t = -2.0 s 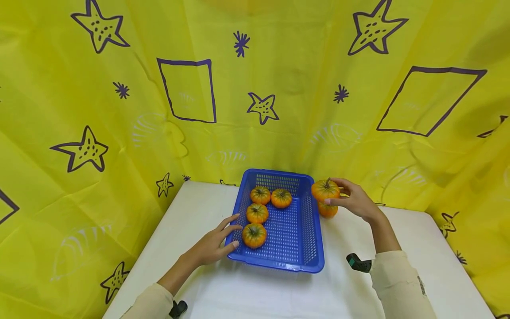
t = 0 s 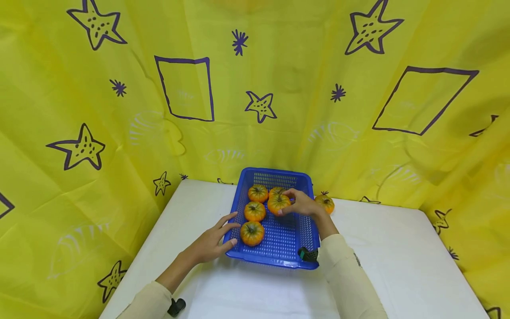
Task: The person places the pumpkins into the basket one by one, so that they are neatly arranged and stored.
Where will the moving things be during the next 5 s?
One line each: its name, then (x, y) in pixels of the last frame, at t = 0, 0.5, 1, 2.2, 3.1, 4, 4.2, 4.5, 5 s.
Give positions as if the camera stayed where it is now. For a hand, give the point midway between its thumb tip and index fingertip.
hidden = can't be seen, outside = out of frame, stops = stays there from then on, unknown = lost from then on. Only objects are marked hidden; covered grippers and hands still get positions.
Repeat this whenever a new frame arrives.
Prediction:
small orange pumpkin: (279, 204) (277, 209) (277, 212) stops
right hand: (285, 204) (282, 209) (283, 212) (286, 216) (286, 211) (314, 184) (324, 187) (330, 195) (332, 199)

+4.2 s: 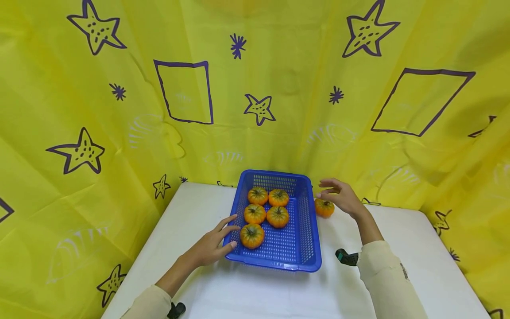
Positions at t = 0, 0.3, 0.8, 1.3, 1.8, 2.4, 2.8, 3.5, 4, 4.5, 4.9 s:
small orange pumpkin: (324, 207) (324, 207) (324, 207) (324, 207) (325, 207) (325, 207) (329, 208) (333, 201) (332, 193) (320, 186) (305, 184)
right hand: (323, 189) (330, 196) (332, 201) (332, 207) (331, 207) (331, 208) (333, 209) (338, 200) (337, 193) (326, 185) (309, 183)

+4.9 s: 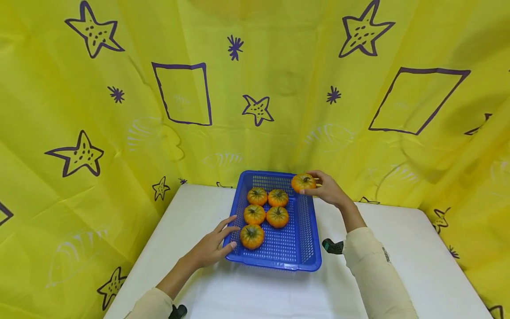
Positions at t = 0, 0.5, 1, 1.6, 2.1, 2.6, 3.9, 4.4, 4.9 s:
small orange pumpkin: (277, 217) (277, 217) (277, 217) (277, 217) (277, 220) (278, 224) (278, 230) (278, 236) (278, 237)
small orange pumpkin: (304, 183) (289, 188) (285, 194) (285, 197) (283, 198) (279, 205) (279, 208) (277, 214) (277, 216)
right hand: (308, 183) (292, 187) (287, 194) (288, 195) (287, 197) (283, 204) (282, 206) (281, 213) (283, 215)

